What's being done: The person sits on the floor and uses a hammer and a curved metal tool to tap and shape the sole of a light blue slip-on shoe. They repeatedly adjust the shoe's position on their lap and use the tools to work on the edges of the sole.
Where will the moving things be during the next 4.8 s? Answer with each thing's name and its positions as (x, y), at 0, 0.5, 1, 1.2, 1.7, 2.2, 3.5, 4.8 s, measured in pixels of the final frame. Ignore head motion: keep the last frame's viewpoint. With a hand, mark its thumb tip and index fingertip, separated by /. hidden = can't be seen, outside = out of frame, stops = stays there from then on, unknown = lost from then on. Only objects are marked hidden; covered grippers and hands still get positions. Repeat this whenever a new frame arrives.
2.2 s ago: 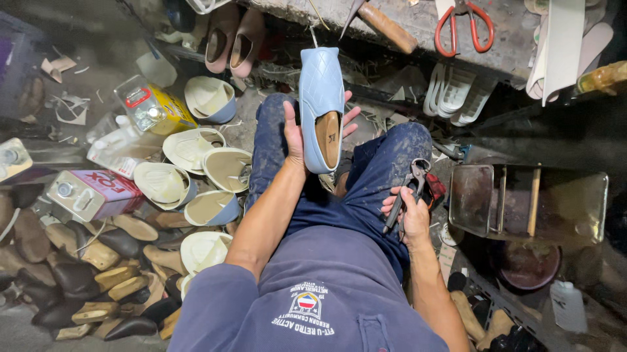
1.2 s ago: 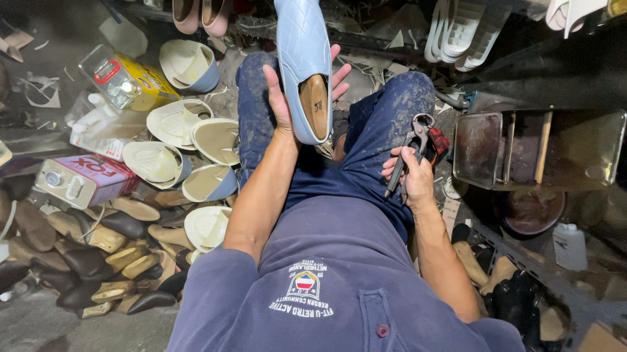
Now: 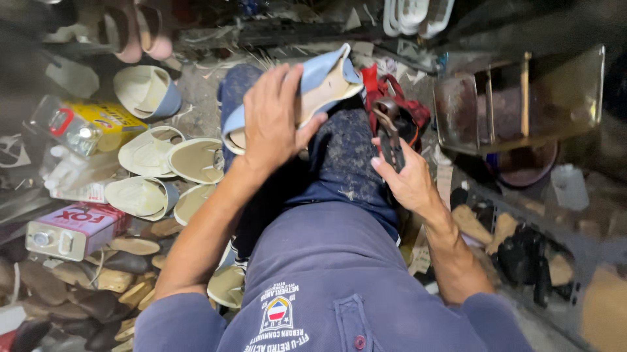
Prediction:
light blue slip-on shoe on a wooden last: (299, 95) (314, 88) (308, 86) (310, 92) (309, 115) (303, 110) (316, 103) (317, 87)
metal lasting pincers with dark handles: (389, 132) (376, 131) (380, 104) (392, 112) (398, 137) (391, 118) (388, 126) (382, 113)
left hand: (325, 112)/(299, 69) (341, 65)/(330, 63) (343, 64)/(329, 77) (348, 74)/(333, 84) (361, 119)/(360, 120) (342, 120)/(342, 78) (350, 110)/(359, 69) (349, 98)/(360, 58)
right hand: (375, 159)/(375, 141) (376, 150)/(367, 150) (386, 123)/(359, 120) (399, 127)/(383, 128) (407, 151)/(399, 153) (395, 138)/(401, 153) (388, 142)/(391, 152) (387, 131)/(389, 147)

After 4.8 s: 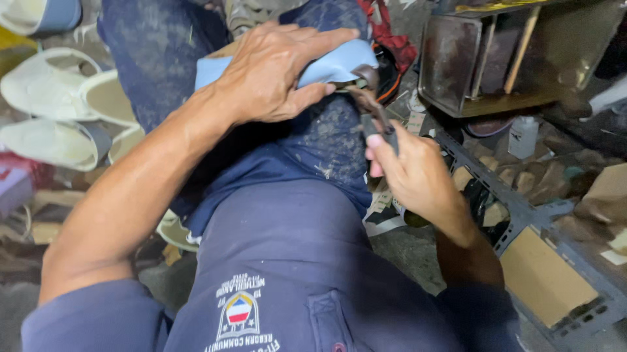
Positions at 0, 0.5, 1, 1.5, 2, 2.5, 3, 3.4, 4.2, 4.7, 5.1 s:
light blue slip-on shoe on a wooden last: (289, 68) (295, 65) (293, 88) (284, 86) (284, 96) (280, 93) (249, 107) (267, 95) (251, 81) (252, 73) (251, 73)
metal lasting pincers with dark handles: (371, 110) (367, 97) (361, 117) (369, 126) (362, 83) (351, 85) (407, 105) (397, 111) (387, 112) stops
left hand: (332, 88)/(353, 32) (328, 80)/(350, 21) (331, 109)/(348, 56) (351, 66)/(324, 60) (326, 63)/(315, 49) (319, 65)/(313, 53) (328, 102)/(343, 71) (278, 149)/(273, 128) (204, 70)/(260, 40) (190, 57)/(261, 27) (187, 57)/(258, 19)
right hand: (375, 137)/(374, 152) (361, 113)/(362, 113) (359, 128)/(360, 136) (365, 145)/(355, 130) (362, 112)/(378, 82) (355, 112)/(370, 80) (395, 120)/(413, 91) (376, 124)/(384, 108) (374, 121)/(386, 99) (369, 121)/(380, 98) (372, 121)/(380, 99)

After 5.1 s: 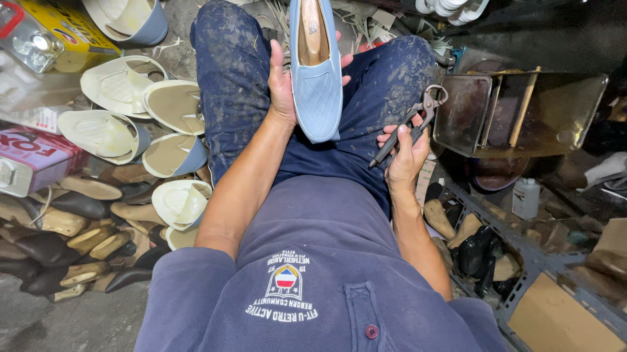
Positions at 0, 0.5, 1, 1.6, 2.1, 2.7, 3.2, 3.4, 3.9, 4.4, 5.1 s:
light blue slip-on shoe on a wooden last: (315, 68) (318, 69) (279, 56) (293, 49) (306, 54) (301, 49) (309, 55) (305, 58) (304, 51) stops
metal lasting pincers with dark handles: (414, 121) (414, 124) (413, 118) (414, 122) (413, 124) (413, 122) (379, 81) (338, 34) (417, 129) (430, 101) (429, 101)
left hand: (273, 45)/(329, 30) (284, 52)/(325, 36) (243, 67)/(303, 21) (247, 72)/(282, 46) (270, 26)/(318, 16) (252, 25)/(315, 11) (261, 28)/(323, 12) (263, 28)/(326, 19) (257, 24)/(318, 15) stops
right hand: (405, 127)/(411, 114) (404, 128)/(410, 116) (403, 126)/(411, 113) (402, 126)/(411, 114) (403, 128)/(410, 116) (403, 128)/(411, 113) (349, 104)/(376, 76) (314, 71)/(348, 26) (421, 117)/(417, 106) (419, 104)/(418, 94) (420, 104)/(418, 94)

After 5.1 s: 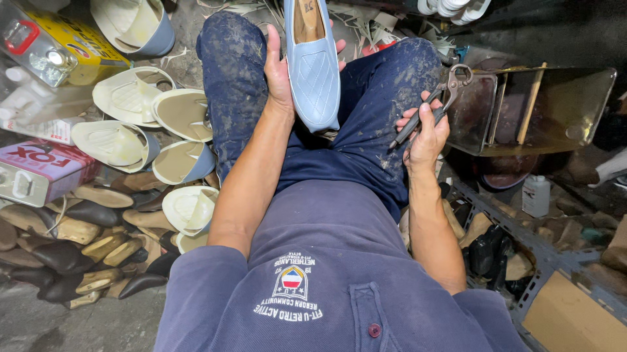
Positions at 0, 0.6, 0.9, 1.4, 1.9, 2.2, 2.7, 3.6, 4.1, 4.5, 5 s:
light blue slip-on shoe on a wooden last: (313, 55) (316, 69) (324, 92) (322, 90) (304, 80) (298, 54) (292, 34) (305, 47) (294, 45) (311, 48) (338, 67)
metal lasting pincers with dark handles: (436, 102) (433, 103) (434, 101) (435, 100) (401, 106) (353, 86) (306, 59) (323, 20) (304, 61) outside (348, 137)
left hand: (268, 30)/(326, 20) (267, 63)/(295, 24) (299, 104)/(343, 71) (295, 106)/(343, 69) (283, 89)/(243, 33) (259, 56)/(236, 35) (268, 38)/(264, 15) (271, 38)/(275, 15) (275, 39)/(278, 18) (275, 49)/(275, 24) (311, 112)/(302, 80)
right hand: (427, 105)/(424, 95) (426, 101)/(425, 93) (425, 103)/(424, 92) (425, 104)/(424, 93) (378, 128)/(381, 112) (339, 99)/(357, 83) (306, 30)/(312, 19) (336, 4)/outside (306, 8)/(304, 12) outside (350, 158)/(345, 141)

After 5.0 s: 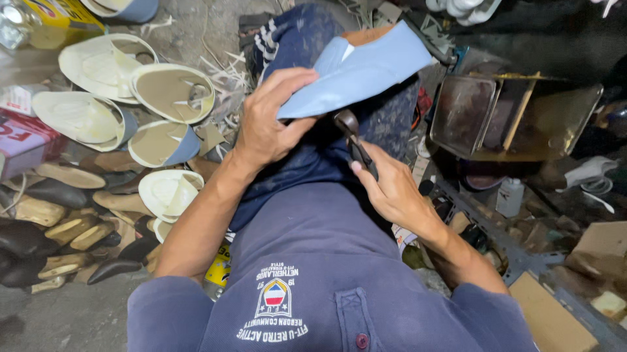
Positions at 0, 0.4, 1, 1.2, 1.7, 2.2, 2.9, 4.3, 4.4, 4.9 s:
light blue slip-on shoe on a wooden last: (358, 70) (358, 88) (361, 65) (362, 55) (369, 44) (368, 61) (363, 53) (374, 57) (372, 59) (370, 60)
metal lasting pincers with dark handles: (356, 142) (360, 151) (360, 119) (362, 111) (362, 100) (367, 128) (361, 106) (352, 121) (346, 124) (398, 108)
left hand: (323, 115)/(316, 80) (317, 124)/(320, 99) (321, 97)/(323, 66) (325, 78)/(323, 49) (332, 63)/(329, 31) (321, 95)/(332, 61) (320, 74)/(327, 44) (345, 78)/(328, 51) (342, 72)/(332, 53) (333, 73)/(327, 58)
right hand: (356, 164)/(352, 145) (362, 178)/(357, 153) (365, 152)/(364, 128) (366, 136)/(367, 115) (367, 127)/(364, 130) (378, 161)/(372, 125) (370, 135)/(366, 111) (352, 134)/(352, 133) (351, 144)/(350, 143) (386, 137)/(424, 103)

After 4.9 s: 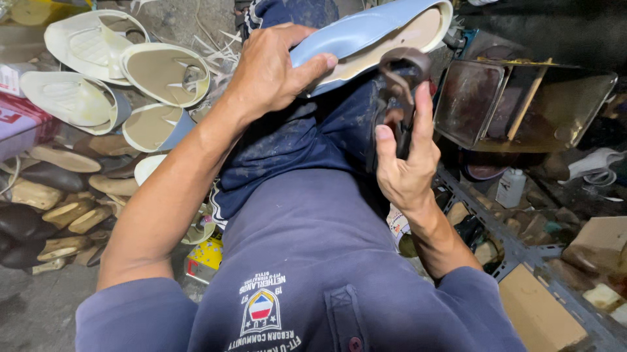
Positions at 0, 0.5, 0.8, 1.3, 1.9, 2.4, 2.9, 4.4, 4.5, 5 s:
light blue slip-on shoe on a wooden last: (370, 44) (366, 44) (365, 40) (368, 37) (366, 38) (378, 94) (348, 105) (321, 64) stops
metal lasting pincers with dark handles: (399, 98) (334, 169) (358, 121) (373, 80) (358, 81) (530, 18) (442, 104) (443, 91) stops
left hand: (330, 58)/(325, 42) (332, 56)/(321, 50) (331, 57)/(322, 48) (330, 62)/(323, 52) (325, 77)/(328, 41) (318, 124)/(335, 107) (307, 119)/(374, 89) (278, 30)/(337, 21) stops
right hand: (385, 129)/(426, 94) (352, 200)/(340, 135) (354, 163)/(375, 112) (367, 111)/(393, 80) (364, 109)/(370, 80) (445, 69)/(470, 44) (421, 104)/(416, 104) (422, 93)/(417, 93) stops

